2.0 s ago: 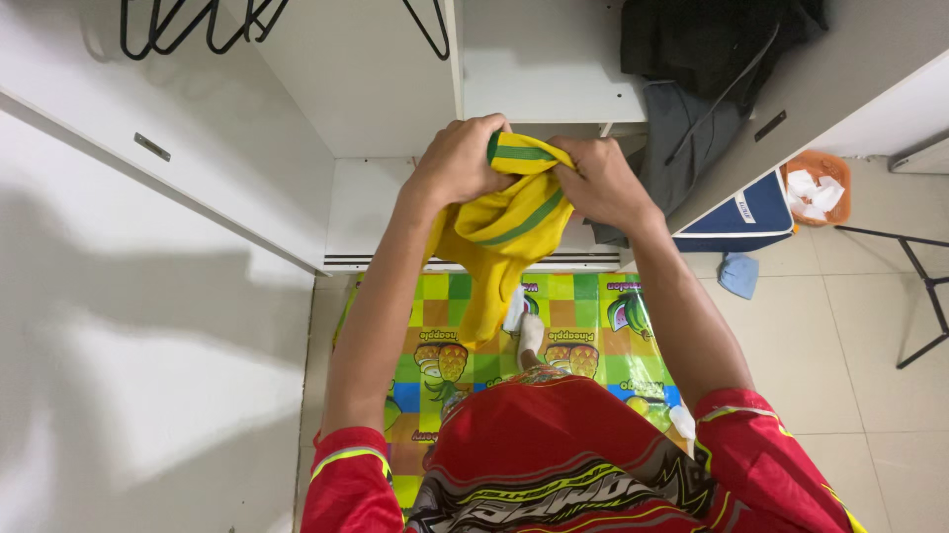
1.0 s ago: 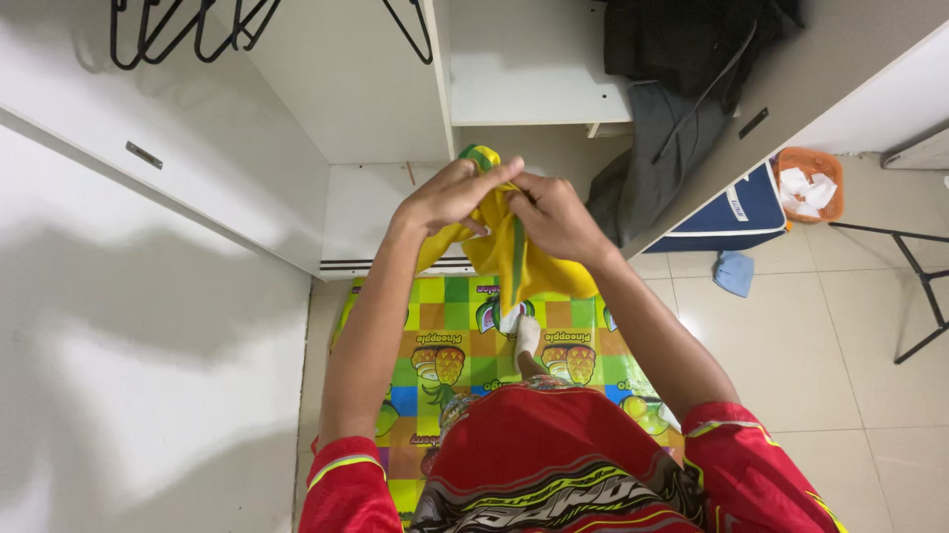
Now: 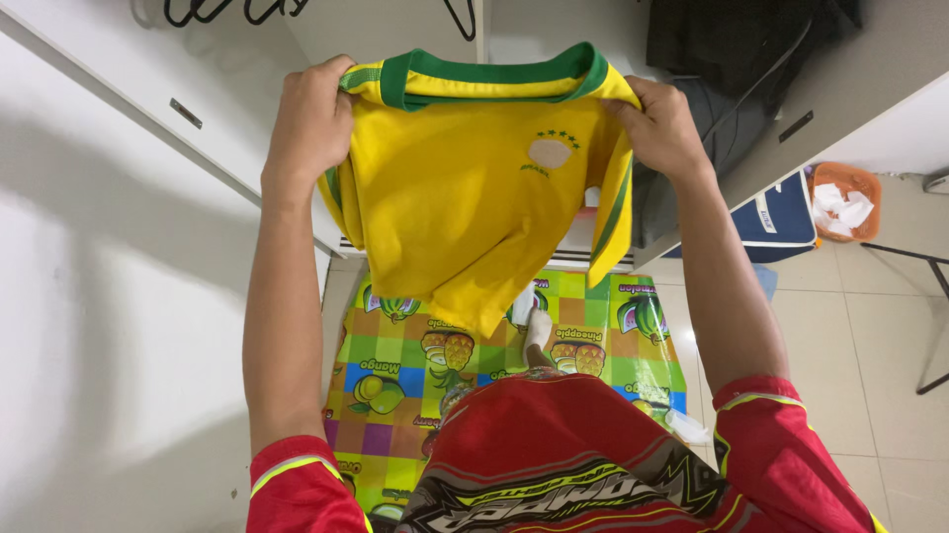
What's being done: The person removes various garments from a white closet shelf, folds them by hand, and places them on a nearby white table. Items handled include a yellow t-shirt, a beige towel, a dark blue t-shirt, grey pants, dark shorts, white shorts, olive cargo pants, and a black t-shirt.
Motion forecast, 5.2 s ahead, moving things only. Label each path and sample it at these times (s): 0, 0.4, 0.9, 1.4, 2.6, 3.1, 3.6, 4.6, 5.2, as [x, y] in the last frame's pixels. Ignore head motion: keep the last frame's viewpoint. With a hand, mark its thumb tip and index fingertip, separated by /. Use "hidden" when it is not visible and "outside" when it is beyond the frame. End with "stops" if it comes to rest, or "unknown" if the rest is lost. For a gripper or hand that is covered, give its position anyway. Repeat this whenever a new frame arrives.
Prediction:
yellow t-shirt with green trim: [474, 178] [482, 158] [497, 165] [497, 192] [373, 209] [296, 356] outside outside outside
left hand: [335, 95]/[358, 82] [335, 87]/[344, 83] [356, 85]/[362, 82] [383, 101]/[376, 123] [321, 71]/[289, 68] [164, 401]/[152, 437] outside outside outside
right hand: [610, 102]/[608, 101] [640, 89]/[635, 78] [631, 87]/[628, 83] [624, 86]/[624, 95] [422, 290]/[392, 255] [380, 332]/[363, 332] outside outside outside

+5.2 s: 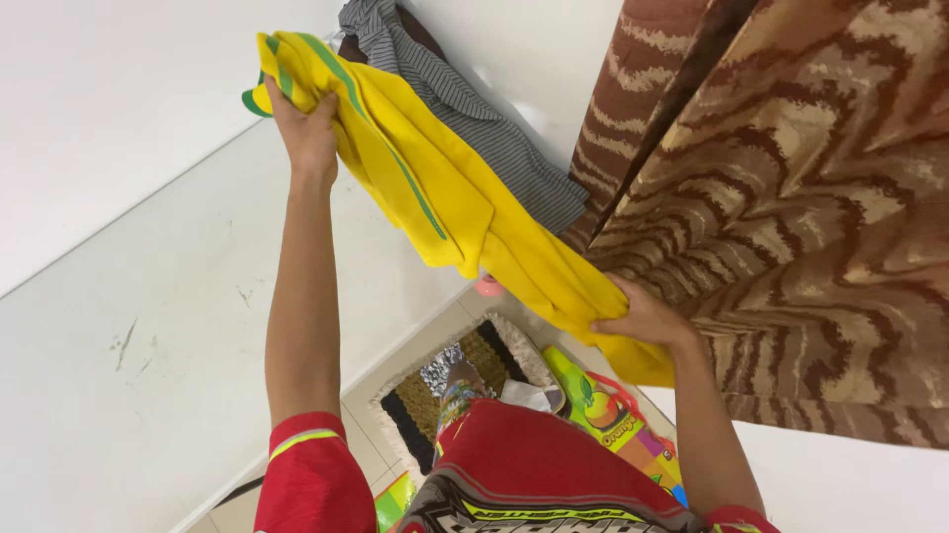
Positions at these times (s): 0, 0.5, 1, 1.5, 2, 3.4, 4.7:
yellow t-shirt with green trim: [445, 200] [412, 41] [428, 38] [428, 30] [443, 45] [537, 166] hidden
left hand: [330, 95]/[269, 62] outside [377, 15]/outside [409, 19]/outside [436, 50]/[421, 26] [692, 457]/[733, 438] outside
right hand: [593, 332]/[589, 284] [539, 204]/[552, 164] [531, 182]/[547, 149] [498, 195]/[523, 145] [507, 212]/[528, 170] outside outside

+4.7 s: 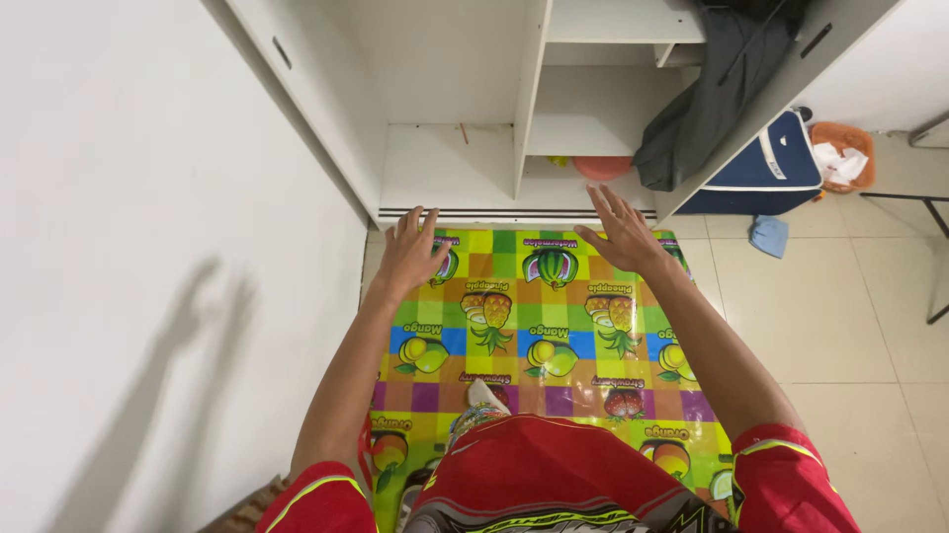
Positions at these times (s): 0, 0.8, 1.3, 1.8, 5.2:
left hand: [448, 246]/[432, 210] [530, 141]/[521, 107] [594, 72]/[582, 38] outside outside
right hand: [578, 229]/[593, 185] [653, 150]/[674, 112] [712, 68]/[727, 31] outside outside

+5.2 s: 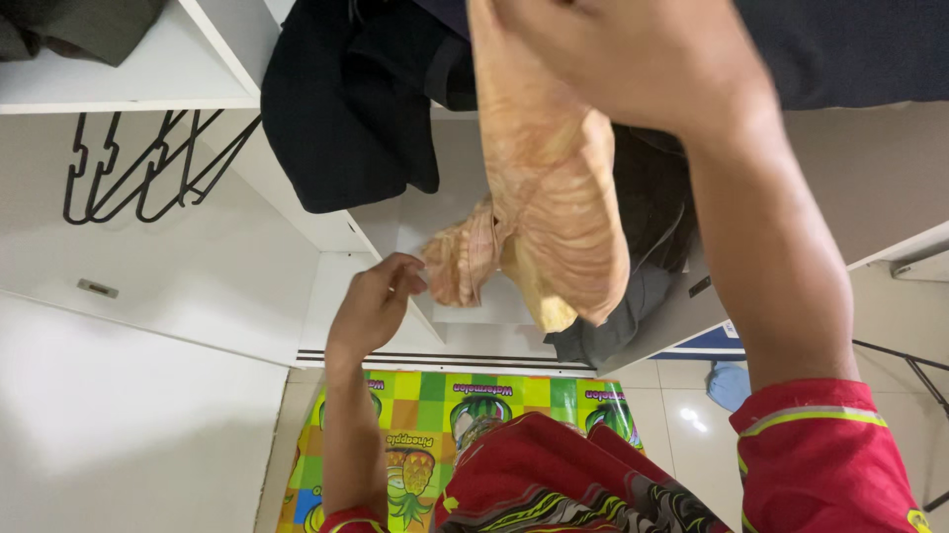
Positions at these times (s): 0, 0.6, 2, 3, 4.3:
beige patterned towel: [546, 207] [537, 262] [517, 259] outside outside
left hand: [411, 277]/[416, 255] [461, 184]/[479, 189] [475, 198]/[459, 150] [407, 481]/[399, 455] outside
right hand: [508, 18]/[525, 23] [497, 179]/[504, 146] [500, 317]/[477, 258] [377, 502]/[360, 478] outside

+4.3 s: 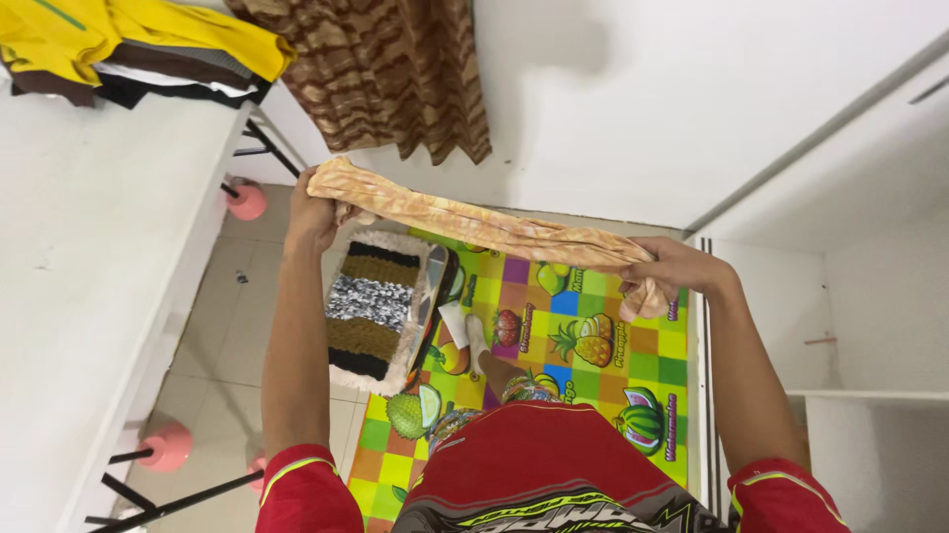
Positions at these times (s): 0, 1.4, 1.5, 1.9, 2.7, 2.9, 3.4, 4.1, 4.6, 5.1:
beige patterned towel: [482, 225] [123, 3] outside outside outside outside outside hidden hidden hidden
left hand: [336, 178]/[329, 162] [2, 36]/outside outside outside [95, 12]/outside [189, 36]/[179, 18] [360, 57]/[380, 39] [550, 178]/[587, 156] [672, 270]/[714, 266] [823, 330]/[871, 333]
right hand: [624, 274]/[610, 256] [336, 59]/[328, 50] [311, 50]/[305, 41] [223, 23]/[215, 5] [241, 50]/[222, 22] [269, 53]/[256, 18] [432, 110]/[458, 81] [573, 315]/[627, 305] [681, 429]/[741, 434] [826, 519]/[878, 531]

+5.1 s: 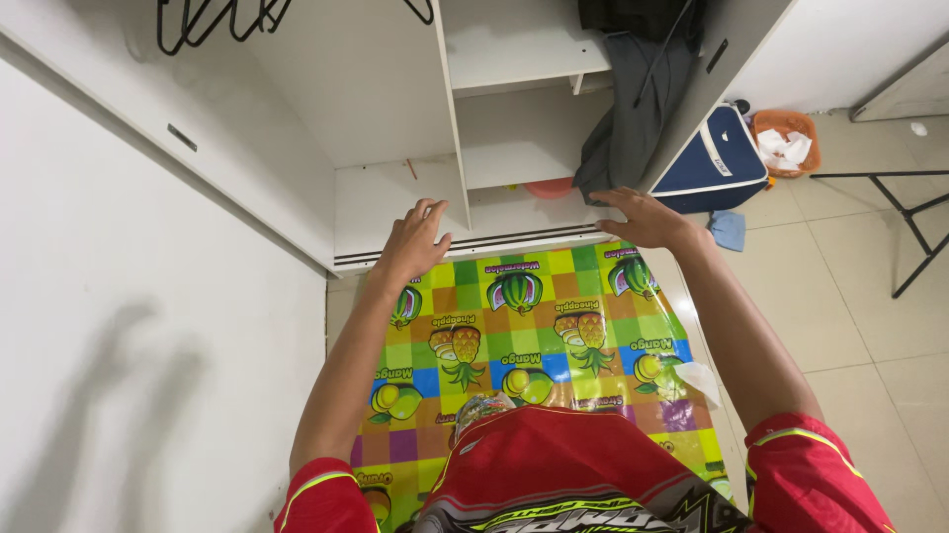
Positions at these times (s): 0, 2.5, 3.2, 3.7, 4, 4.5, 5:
dark blue t-shirt: hidden outside outside outside [512, 59] [505, 44] [567, 71]
left hand: [448, 237]/[442, 204] outside outside [552, 48]/[533, 38] outside outside/[297, 15] [547, 57]/[537, 13]
right hand: [600, 228]/[593, 195] outside outside [595, 33]/outside [638, 25]/[604, 3] outside outside

